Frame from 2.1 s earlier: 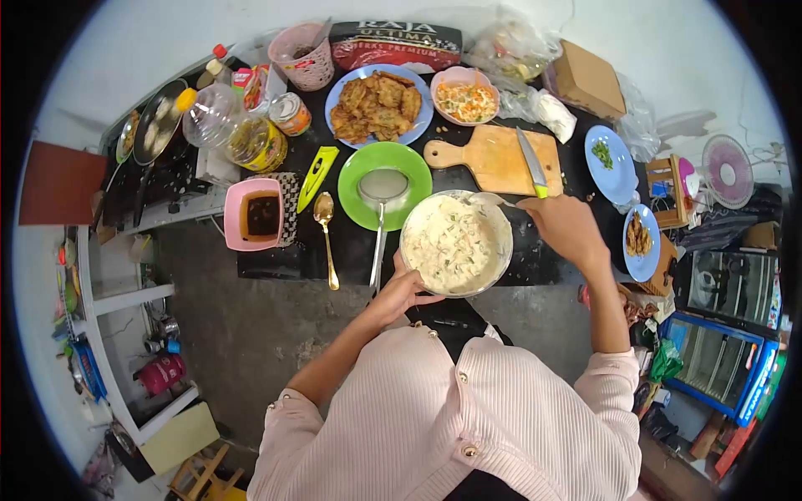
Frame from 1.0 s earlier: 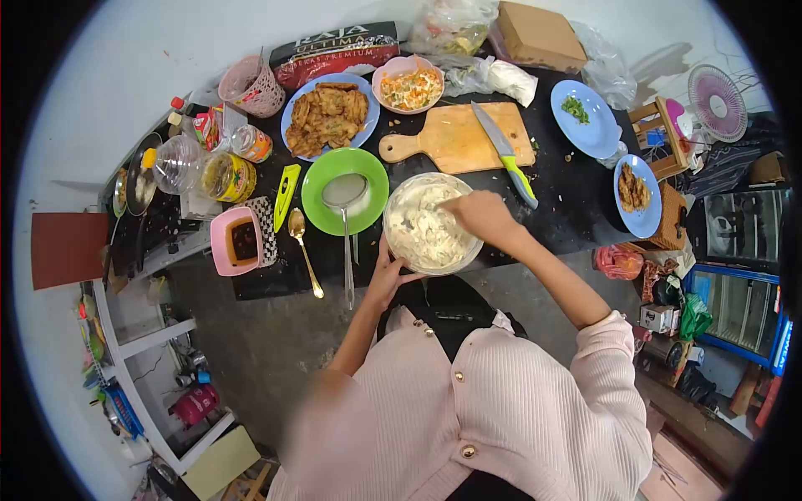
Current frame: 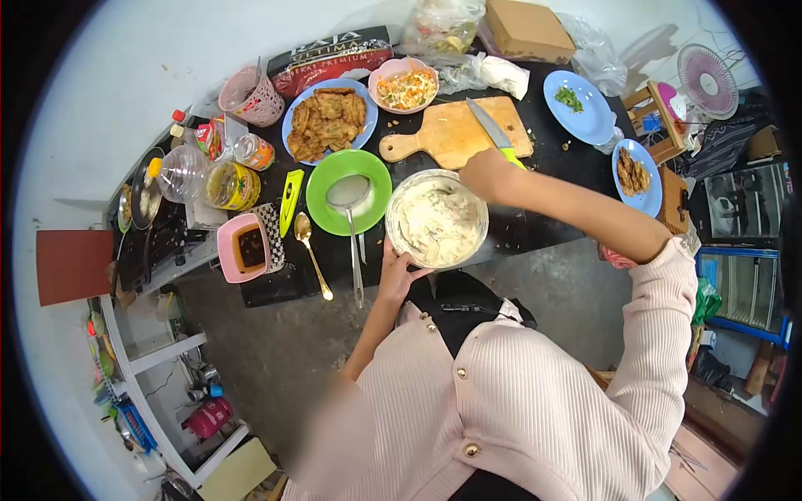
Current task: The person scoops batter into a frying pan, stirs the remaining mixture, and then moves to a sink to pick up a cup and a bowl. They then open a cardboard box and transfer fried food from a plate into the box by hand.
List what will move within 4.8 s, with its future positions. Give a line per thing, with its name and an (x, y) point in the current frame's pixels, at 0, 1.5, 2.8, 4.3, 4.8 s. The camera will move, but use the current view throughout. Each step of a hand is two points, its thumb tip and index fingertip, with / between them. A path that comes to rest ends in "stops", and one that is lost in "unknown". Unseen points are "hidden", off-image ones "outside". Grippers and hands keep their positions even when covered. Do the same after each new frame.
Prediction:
gold mixing spoon: (454, 189) (439, 239) (439, 189) (471, 216) (474, 204)
right hand: (478, 188)/(481, 184) (469, 254)/(451, 238) (461, 192)/(461, 192) (503, 238)/(485, 218) (488, 216)/(486, 214)

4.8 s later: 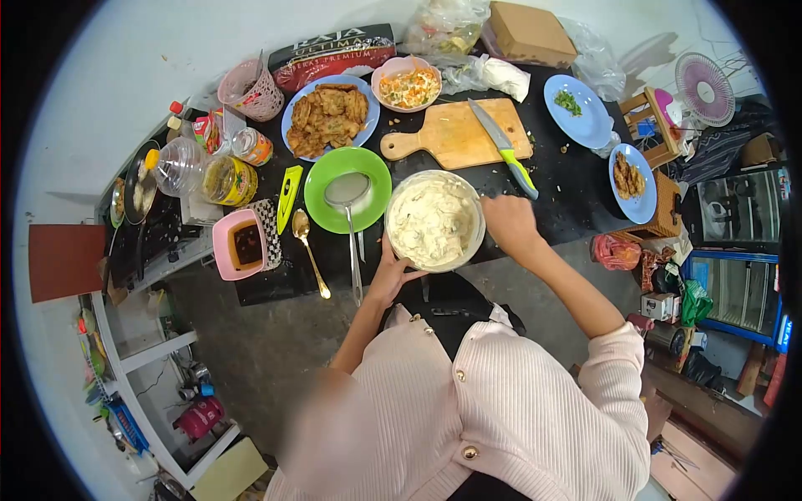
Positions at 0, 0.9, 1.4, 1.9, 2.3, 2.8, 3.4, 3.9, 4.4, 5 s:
gold mixing spoon: (476, 204) (440, 214) (458, 201) (443, 245) (482, 214) (460, 216) (460, 212) (468, 226) (466, 209) (449, 242)
right hand: (490, 216)/(488, 214) (468, 225)/(452, 213) (474, 198)/(478, 194) (452, 241)/(440, 249) (491, 216)/(485, 210) (497, 239)/(478, 216) (471, 200)/(472, 202) (506, 230)/(482, 224) (478, 202)/(481, 200) (453, 237)/(440, 245)

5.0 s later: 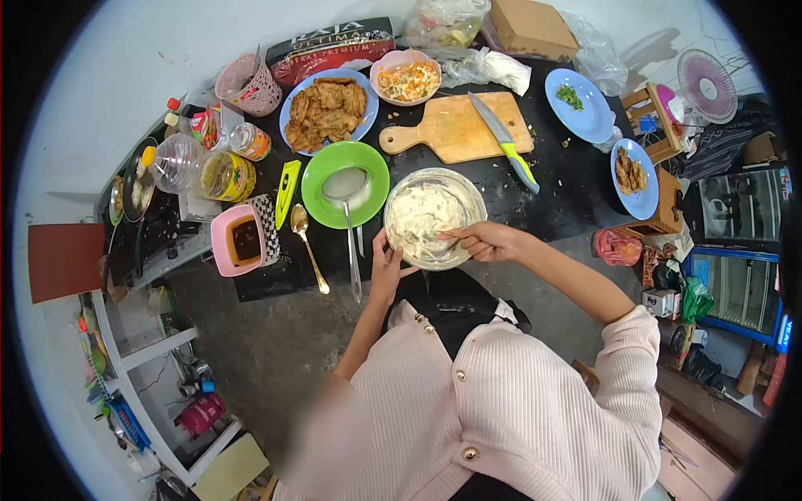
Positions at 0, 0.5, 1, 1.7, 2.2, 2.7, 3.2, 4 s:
gold mixing spoon: (449, 237) (467, 235) (481, 206) (433, 179) (408, 200) (467, 199) (467, 211) (452, 213)
right hand: (453, 232)/(439, 240) (489, 254)/(474, 235) (503, 221)/(496, 213) (458, 192)/(459, 191) (442, 202)/(421, 197) (488, 191)/(489, 190) (483, 215)/(483, 222) (471, 227)/(456, 207)

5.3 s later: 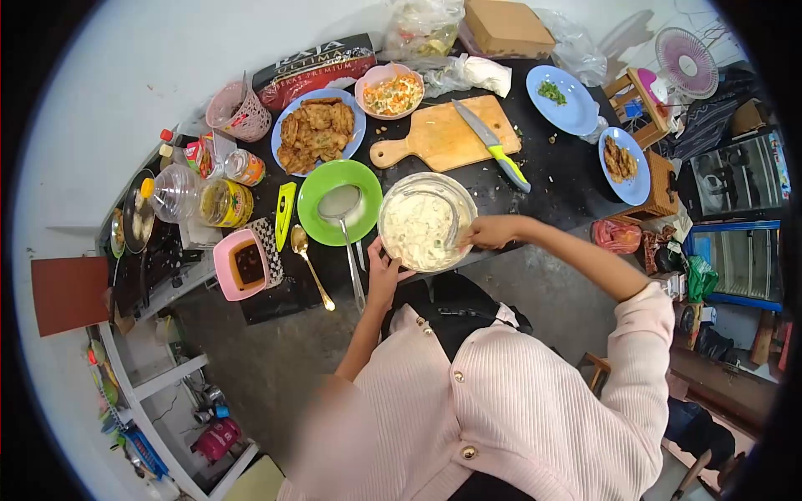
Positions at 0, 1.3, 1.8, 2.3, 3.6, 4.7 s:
gold mixing spoon: (459, 237) (452, 183) (438, 191) (457, 237) (454, 219) (471, 196)
right hand: (470, 246)/(461, 254) (478, 198)/(472, 192) (464, 209)/(462, 206) (460, 239)/(468, 243) (484, 237)/(472, 224) (483, 208)/(477, 196)

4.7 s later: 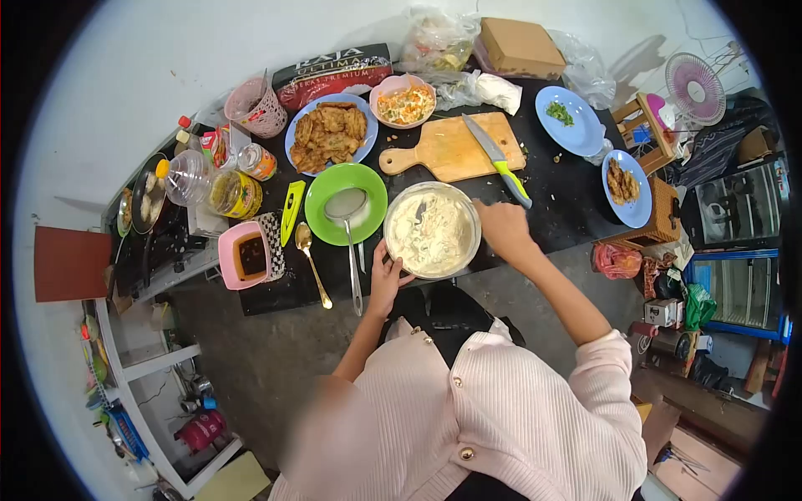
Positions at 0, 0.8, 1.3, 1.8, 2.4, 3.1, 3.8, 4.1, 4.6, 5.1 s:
gold mixing spoon: (472, 207) (436, 194) (460, 202) (467, 216) (464, 229) (462, 218) (460, 237) stops
metal mesh strainer: (346, 223) (346, 223) (346, 223) (346, 223) (346, 223) (346, 223) (346, 223) (346, 223) (366, 238) (370, 237)
left hand: (401, 259)/(389, 239) (401, 258)/(390, 238) (401, 260)/(390, 239) (400, 258)/(389, 239) (401, 259)/(389, 240) (399, 256)/(389, 239) (363, 277)/(327, 267) (346, 276)/(353, 280) (379, 274)/(367, 272) (379, 264)/(379, 259)
right hand: (483, 219)/(479, 208) (453, 199)/(451, 197) (482, 205)/(485, 205) (492, 224)/(491, 222) (478, 224)/(467, 223) (490, 236)/(474, 222) (484, 243)/(479, 221) (464, 257)/(457, 239) (444, 284)/(434, 271) (421, 304)/(413, 283)

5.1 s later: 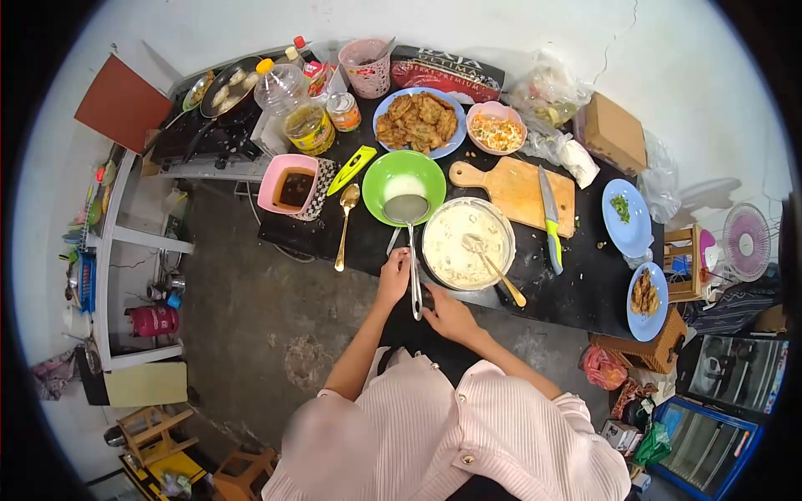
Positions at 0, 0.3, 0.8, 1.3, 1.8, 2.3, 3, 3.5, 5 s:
metal mesh strainer: (410, 228) (406, 222) (395, 217) (374, 211) (354, 197) (409, 183) (398, 169) (349, 163) hidden
left hand: (406, 254)/(408, 251) (404, 252)/(404, 237) (345, 271)/(341, 248) (262, 296)/(269, 291) (285, 303)/(285, 298) (342, 230)/(346, 228) (358, 239)/(352, 236) (311, 245)/(320, 241) (163, 314)/(167, 320)
right hand: (426, 308)/(428, 286) (410, 292)/(404, 288) (406, 289)/(404, 288) (361, 280)/(356, 280) (358, 273)/(366, 266) (400, 252)/(408, 249) (384, 244)/(399, 226) (315, 227)/(319, 204) (140, 262)/(142, 260)

